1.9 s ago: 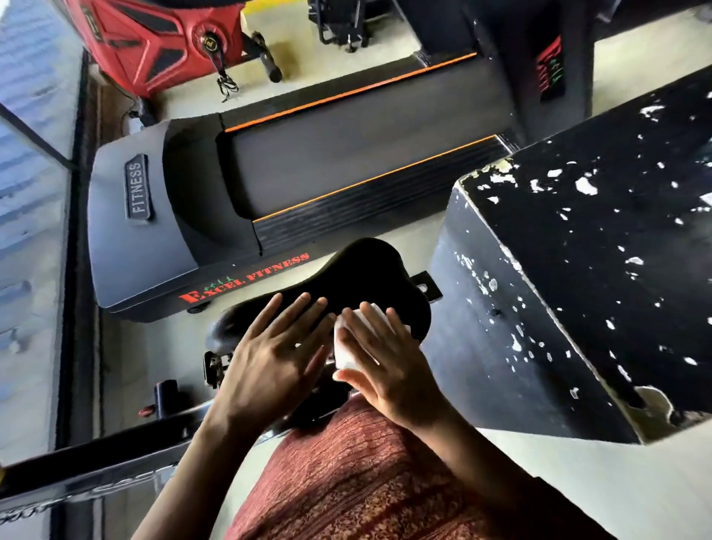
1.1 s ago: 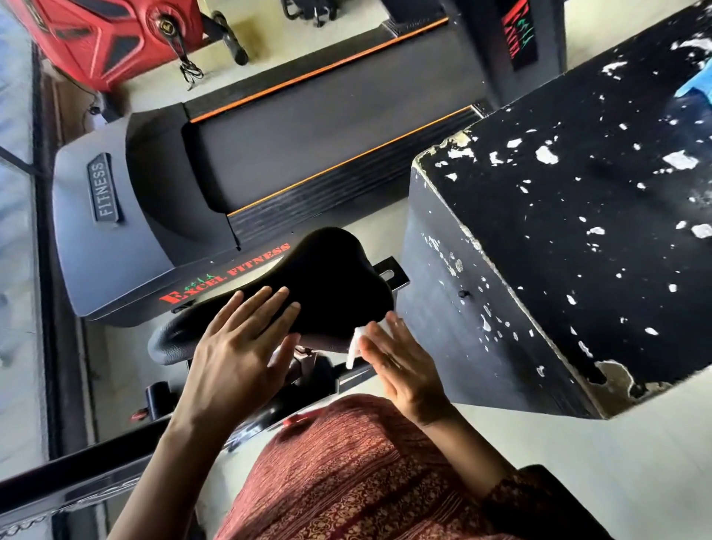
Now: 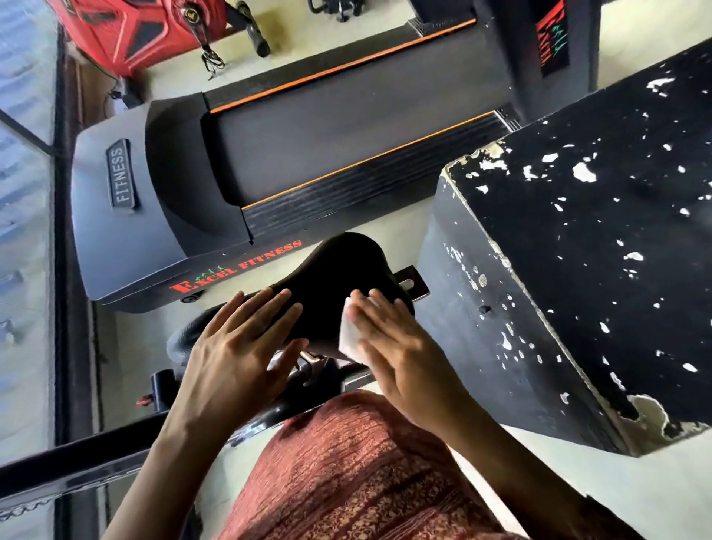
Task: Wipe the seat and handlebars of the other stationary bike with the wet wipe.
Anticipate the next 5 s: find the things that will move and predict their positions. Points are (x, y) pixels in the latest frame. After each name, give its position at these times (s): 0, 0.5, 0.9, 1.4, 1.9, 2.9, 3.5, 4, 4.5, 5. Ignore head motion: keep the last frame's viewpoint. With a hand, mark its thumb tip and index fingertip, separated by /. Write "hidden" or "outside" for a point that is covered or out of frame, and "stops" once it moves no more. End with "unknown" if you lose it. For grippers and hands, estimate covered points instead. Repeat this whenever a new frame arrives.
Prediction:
white wet wipe: (350, 331) (370, 288) (359, 239) (324, 259) (199, 309) (239, 301) (279, 326) (224, 298) (268, 327) (290, 328)
left hand: (299, 330)/(292, 302) (314, 321)/(298, 290) (325, 308)/(305, 276) (265, 321)/(254, 296) (215, 349)/(201, 317) (227, 337)/(221, 308) (231, 335)/(220, 308) (196, 358)/(190, 328) (165, 375)/(176, 338) (169, 369)/(179, 334)
right hand: (365, 327)/(359, 291) (370, 295)/(377, 266) (362, 230)/(367, 249) (265, 278)/(273, 293) (200, 310)/(200, 308) (248, 299)/(253, 297) (282, 319)/(269, 286) (226, 280)/(245, 305) (265, 353)/(258, 320) (309, 343)/(285, 320)

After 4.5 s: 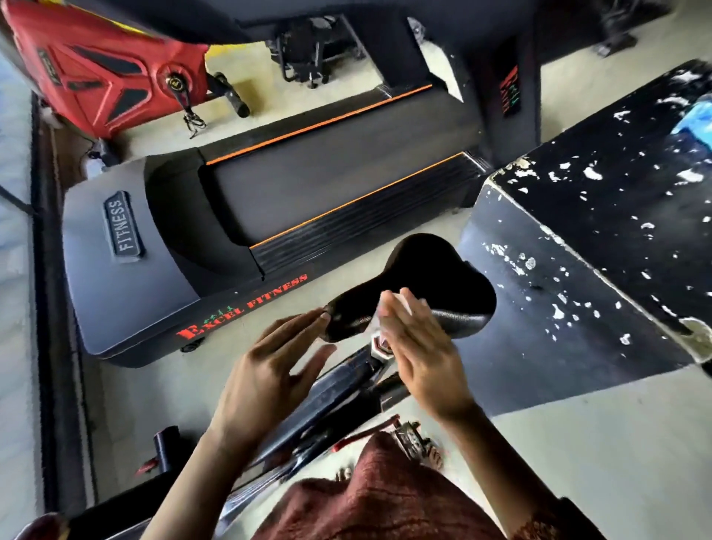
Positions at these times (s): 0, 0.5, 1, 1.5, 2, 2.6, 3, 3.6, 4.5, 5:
white wet wipe: (392, 306) (401, 310) (426, 313) (321, 302) (352, 286) (378, 267) (402, 236) (454, 259) (439, 273) (437, 294)
left hand: (330, 347)/(326, 318) (331, 342)/(327, 315) (331, 341)/(329, 316) (294, 333)/(289, 310) (364, 313)/(358, 288) (395, 283)/(379, 277) (413, 281)/(401, 274) (441, 275)/(414, 269) (413, 298)/(385, 283) (378, 319)/(365, 299)
right hand: (389, 332)/(384, 300) (412, 325)/(405, 299) (418, 323)/(414, 295) (310, 323)/(311, 316) (366, 284)/(354, 286) (382, 274)/(367, 269) (406, 231)/(410, 249) (464, 262)/(451, 263) (445, 266)/(425, 249) (444, 305)/(428, 275)

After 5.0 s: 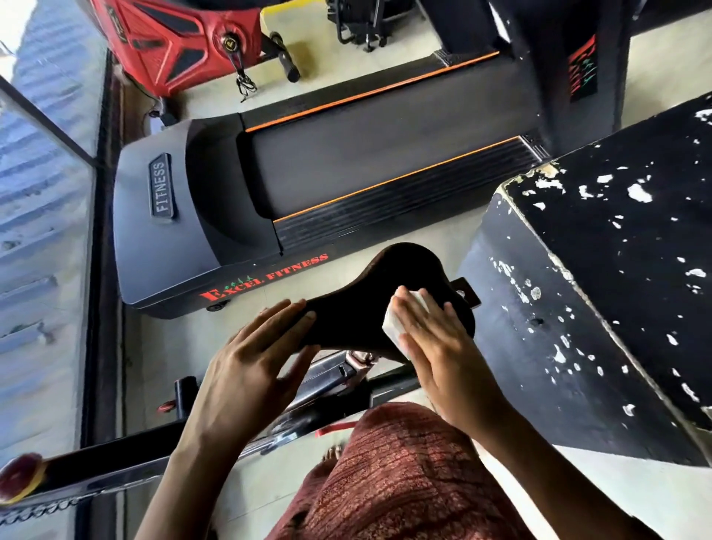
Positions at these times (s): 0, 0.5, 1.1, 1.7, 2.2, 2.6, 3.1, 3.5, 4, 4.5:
white wet wipe: (398, 320) (370, 356) (468, 339) (418, 315) (383, 322) (402, 304) (368, 332) outside hidden hidden
left hand: (312, 344)/(308, 317) (285, 360)/(288, 325) (346, 345)/(341, 320) (346, 339)/(342, 314) (334, 360)/(328, 323) (336, 353)/(330, 323) (306, 365)/(299, 343) outside unknown
right hand: (402, 333)/(395, 295) (385, 373)/(370, 340) (459, 352)/(468, 318) (417, 320)/(410, 293) (387, 334)/(393, 299) (413, 313)/(410, 289) (379, 347)/(367, 326) outside unknown

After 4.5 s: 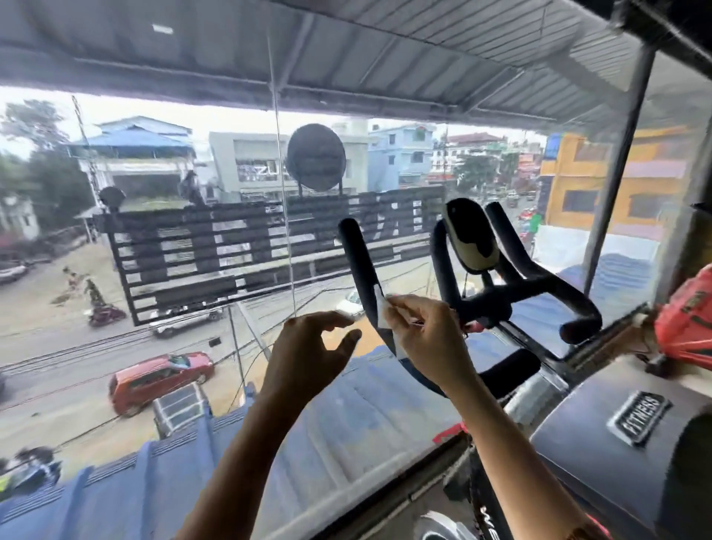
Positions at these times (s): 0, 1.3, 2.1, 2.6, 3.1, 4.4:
white wet wipe: (385, 311) (351, 253) (392, 331) (494, 359) (500, 356) (490, 361)
left hand: (355, 327)/(353, 316) (336, 246)/(338, 224) (378, 324)/(385, 304) (452, 366)/(445, 354) stops
right hand: (385, 299)/(383, 296) (353, 260)/(354, 245) (396, 354)/(389, 330) (505, 361)/(497, 349) (516, 363)/(511, 344) (495, 361)/(484, 361)

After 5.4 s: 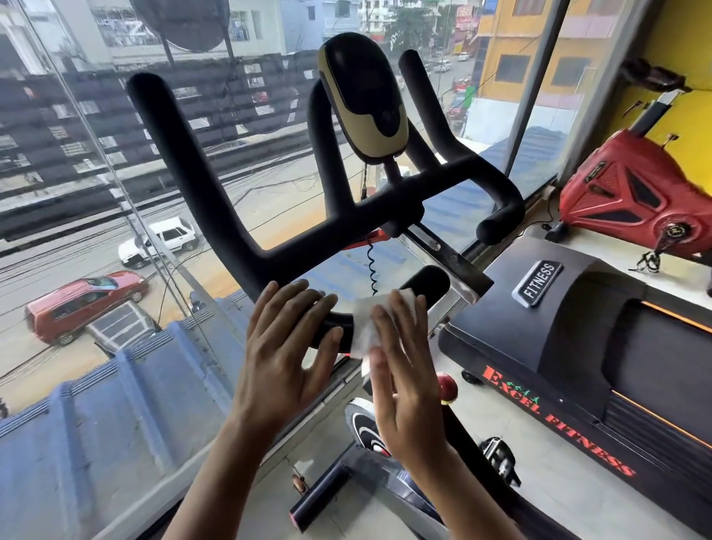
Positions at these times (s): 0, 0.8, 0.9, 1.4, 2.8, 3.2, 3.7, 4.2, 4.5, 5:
white wet wipe: (373, 322) (286, 308) (316, 328) (239, 260) (194, 191) (281, 298) (381, 316) (370, 316) (334, 280) (327, 242)
left hand: (333, 318)/(329, 294) (212, 247)/(227, 212) (215, 243)/(226, 208) (193, 185)/(204, 150) (166, 156)/(167, 111) (250, 275)/(256, 242) (299, 297)/(284, 259) (305, 290)/(286, 256) (294, 279)/(263, 239) (311, 262)/(280, 228)
right hand: (381, 340)/(388, 300) (305, 338)/(296, 304) (321, 356)/(314, 320) (259, 293)/(239, 249) (195, 218)/(209, 178) (298, 325)/(272, 294) (391, 315)/(380, 288) (390, 308)/(376, 293) (342, 275)/(327, 266) (354, 237)/(326, 229)

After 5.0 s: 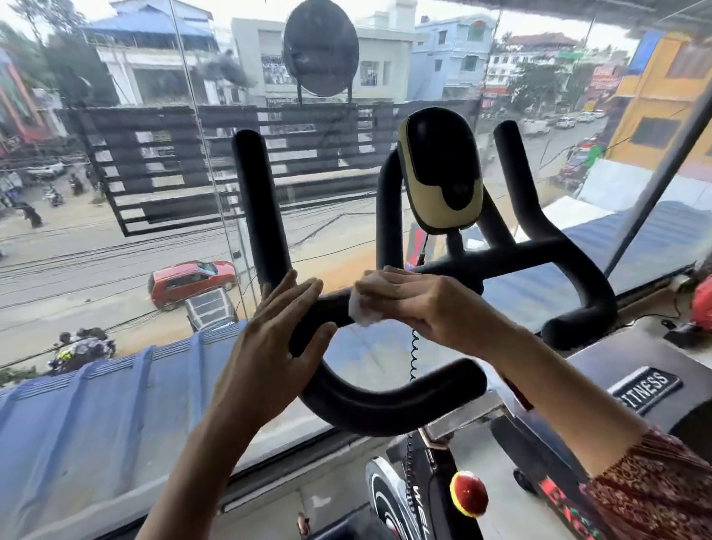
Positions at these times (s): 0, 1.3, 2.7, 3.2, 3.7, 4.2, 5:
white wet wipe: (366, 303) (475, 265) (531, 248) (556, 242) (599, 302) (576, 316) (572, 326)
left hand: (337, 324)/(322, 281) (377, 317)/(385, 278) (507, 270)/(507, 240) (531, 261)/(515, 239) (586, 290)/(561, 279) (589, 350)/(565, 305) (577, 348)/(570, 311)
right hand: (394, 304)/(369, 289) (473, 280)/(468, 249) (544, 249)/(522, 236) (565, 247)/(553, 223) (611, 314)/(585, 295) (602, 316)/(576, 296) (591, 331)/(580, 308)

